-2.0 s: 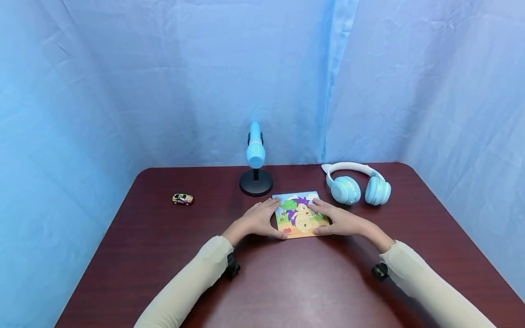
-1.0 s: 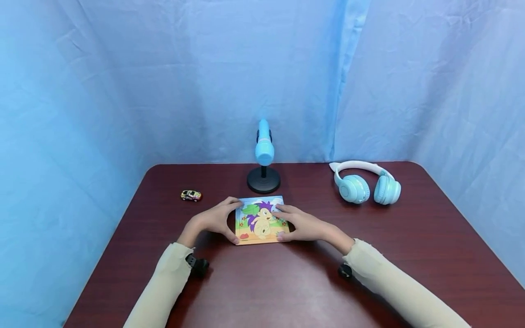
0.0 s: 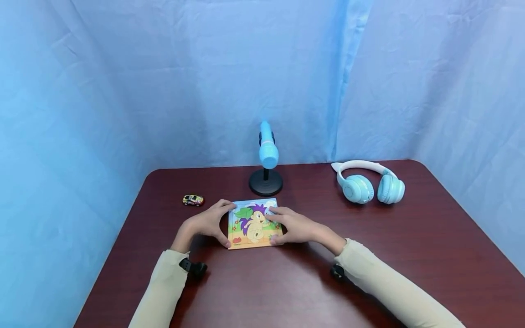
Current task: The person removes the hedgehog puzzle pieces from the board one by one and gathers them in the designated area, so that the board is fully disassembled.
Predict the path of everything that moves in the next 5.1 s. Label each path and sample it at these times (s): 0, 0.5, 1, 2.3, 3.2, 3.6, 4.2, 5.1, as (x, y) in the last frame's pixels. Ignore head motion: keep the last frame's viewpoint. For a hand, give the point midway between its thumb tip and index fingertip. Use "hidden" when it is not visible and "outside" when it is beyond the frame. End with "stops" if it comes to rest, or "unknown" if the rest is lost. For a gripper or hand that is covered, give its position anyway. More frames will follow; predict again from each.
right hand: (272, 227) (272, 220) (269, 208) (270, 208) (269, 209) (269, 209) (265, 211) (269, 207)

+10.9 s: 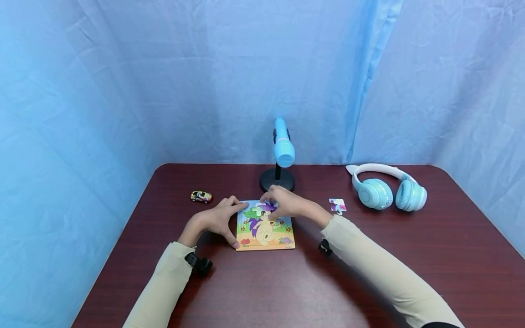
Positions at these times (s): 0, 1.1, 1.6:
green and purple edge puzzle piece: (266, 207) (277, 203) (304, 201)
right hand: (268, 210) (282, 204) (310, 202)

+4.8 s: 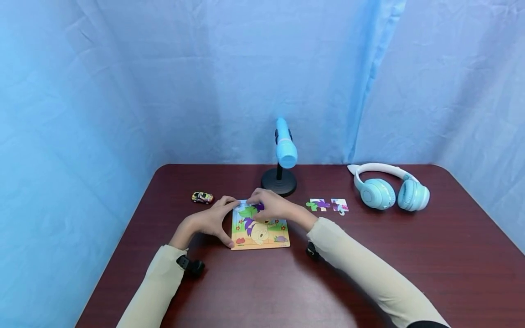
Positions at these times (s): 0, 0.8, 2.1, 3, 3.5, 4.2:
blue and green corner puzzle piece: (245, 209) (245, 208) (248, 210) (283, 204) (296, 206) (296, 206)
right hand: (253, 209) (250, 209) (252, 209) (288, 203) (301, 204) (302, 204)

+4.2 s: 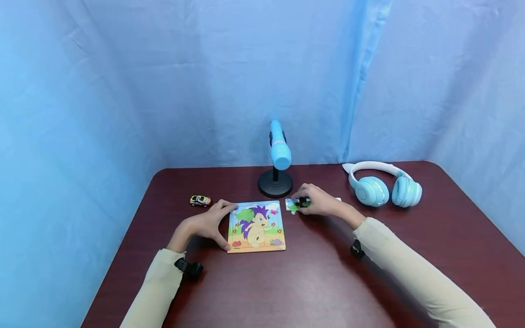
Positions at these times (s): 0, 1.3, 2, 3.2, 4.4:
right hand: (299, 204) (299, 202) (282, 208) (273, 223) (270, 223)

